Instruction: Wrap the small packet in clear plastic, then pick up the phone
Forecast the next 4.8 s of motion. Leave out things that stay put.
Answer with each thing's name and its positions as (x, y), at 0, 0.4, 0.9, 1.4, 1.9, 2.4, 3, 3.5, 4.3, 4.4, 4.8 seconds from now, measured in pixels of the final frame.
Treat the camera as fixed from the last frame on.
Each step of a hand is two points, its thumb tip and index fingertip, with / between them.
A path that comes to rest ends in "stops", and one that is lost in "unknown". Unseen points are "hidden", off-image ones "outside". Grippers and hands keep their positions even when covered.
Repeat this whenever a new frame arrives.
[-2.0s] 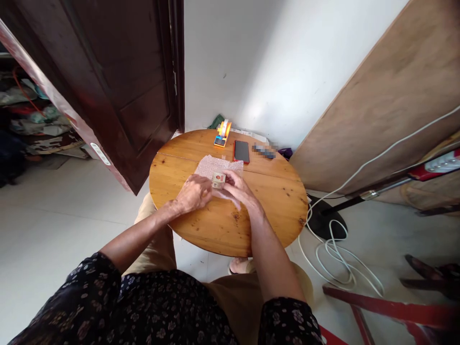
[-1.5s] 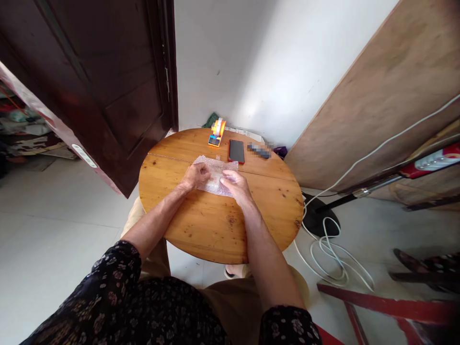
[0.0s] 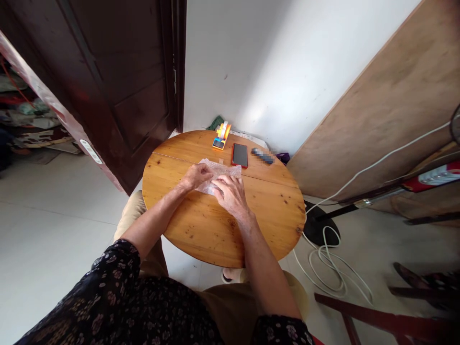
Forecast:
left hand: (211, 175)/(209, 176) (191, 177)/(186, 178) (198, 177)/(198, 176) (192, 173)/(190, 175) (196, 180)/(189, 181) (209, 177)/(206, 177) (215, 182)/(217, 185) (217, 188)/(221, 185) (220, 189)/(225, 185) stops
right hand: (214, 188)/(210, 183) (214, 188)/(209, 180) (213, 188)/(209, 180) (214, 187)/(209, 180) (214, 187)/(208, 180) (213, 187)/(209, 182) (219, 189)/(215, 171) (236, 182)/(239, 173) (231, 185)/(231, 183) (231, 186)/(232, 185) (225, 178)/(226, 180)

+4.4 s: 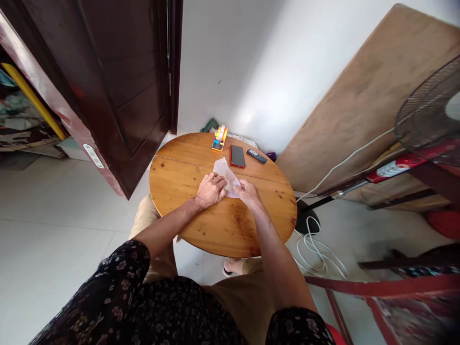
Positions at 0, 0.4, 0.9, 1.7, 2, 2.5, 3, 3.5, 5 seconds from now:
right hand: (233, 186)/(232, 185) (228, 179)/(228, 180) (232, 176)/(232, 181) (222, 189)/(218, 183) (225, 190)/(220, 173) (229, 181)/(223, 183) (224, 175)/(228, 177) (220, 173)/(222, 170) (224, 189)/(223, 185)

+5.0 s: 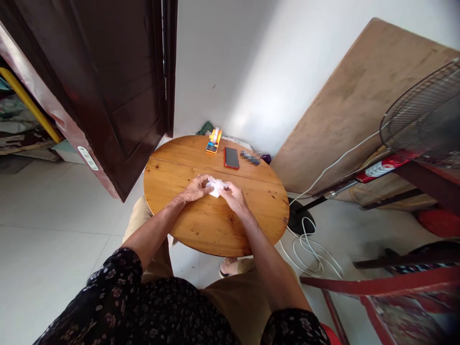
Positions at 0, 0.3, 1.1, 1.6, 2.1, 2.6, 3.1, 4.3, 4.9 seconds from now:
left hand: (215, 191)/(214, 183) (219, 190)/(216, 181) (219, 188)/(215, 172) (220, 189)/(217, 172) (219, 186)/(215, 171) (218, 185)/(214, 172) (219, 185)/(214, 169) (216, 185)/(215, 173) (214, 184)/(215, 174)
right hand: (218, 189)/(217, 185) (221, 184)/(217, 186) (224, 184)/(219, 180) (227, 181)/(224, 178) (219, 187)/(222, 175) (219, 186)/(220, 176) (219, 176)/(222, 169) (218, 189)/(214, 183) (220, 200)/(212, 189)

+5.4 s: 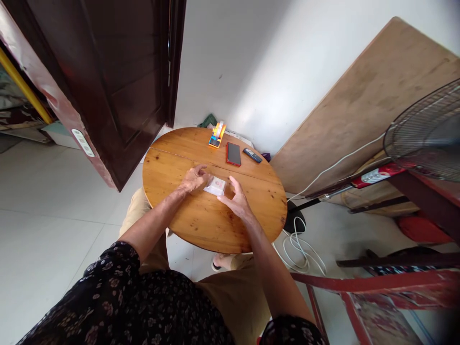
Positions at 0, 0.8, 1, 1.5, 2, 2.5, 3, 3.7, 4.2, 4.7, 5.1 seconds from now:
left hand: (210, 176)/(208, 168) (213, 181)/(214, 173) (213, 183)/(214, 176) (215, 185)/(217, 178) (215, 184)/(216, 178) (214, 184)/(215, 176) (215, 186)/(217, 179) (215, 185)/(217, 179) (219, 186)/(220, 179) (212, 176)/(212, 172) (211, 152)/(222, 157)
right hand: (218, 196)/(228, 176) (217, 190)/(224, 172) (222, 186)/(225, 174) (226, 175)/(223, 177) (222, 183)/(218, 183) (226, 182)/(226, 172) (225, 178)/(222, 180) (220, 183)/(217, 186) (231, 160)/(239, 157) (239, 158)/(241, 161) (229, 173)/(238, 154)

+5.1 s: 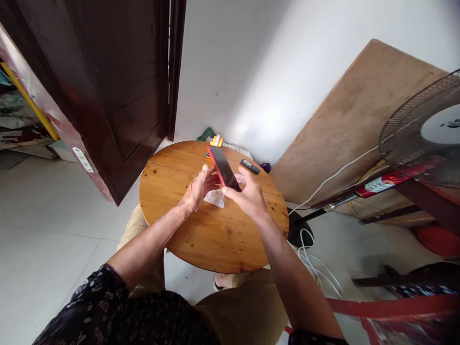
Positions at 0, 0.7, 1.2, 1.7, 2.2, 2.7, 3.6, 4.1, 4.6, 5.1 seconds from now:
smartphone in red case: (224, 170) (210, 170) (212, 169) (210, 167) (218, 162) (229, 159) (233, 158) (234, 158) (236, 161) (237, 162)
left hand: (205, 166)/(218, 170) (197, 158)/(214, 164) (197, 158)/(213, 164) (195, 159)/(210, 160) (205, 162)/(215, 165) (204, 163)/(217, 164) (206, 163)/(217, 165) (206, 163)/(218, 165) (204, 164)/(215, 166) (201, 165)/(214, 167)
right hand: (224, 186)/(233, 167) (221, 175)/(220, 164) (226, 178)/(224, 166) (224, 181)/(217, 184) (228, 177)/(222, 178) (236, 174)/(231, 175) (239, 173)/(234, 174) (240, 173)/(235, 174) stops

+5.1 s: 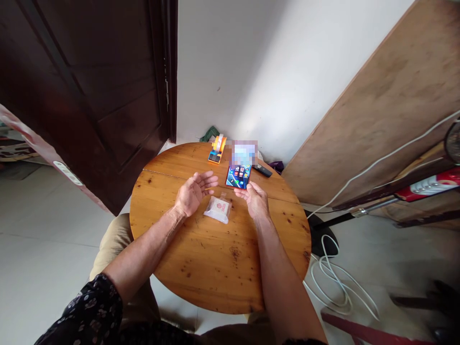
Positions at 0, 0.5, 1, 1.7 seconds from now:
left hand: (198, 172)/(213, 174) (214, 181)/(222, 173) stops

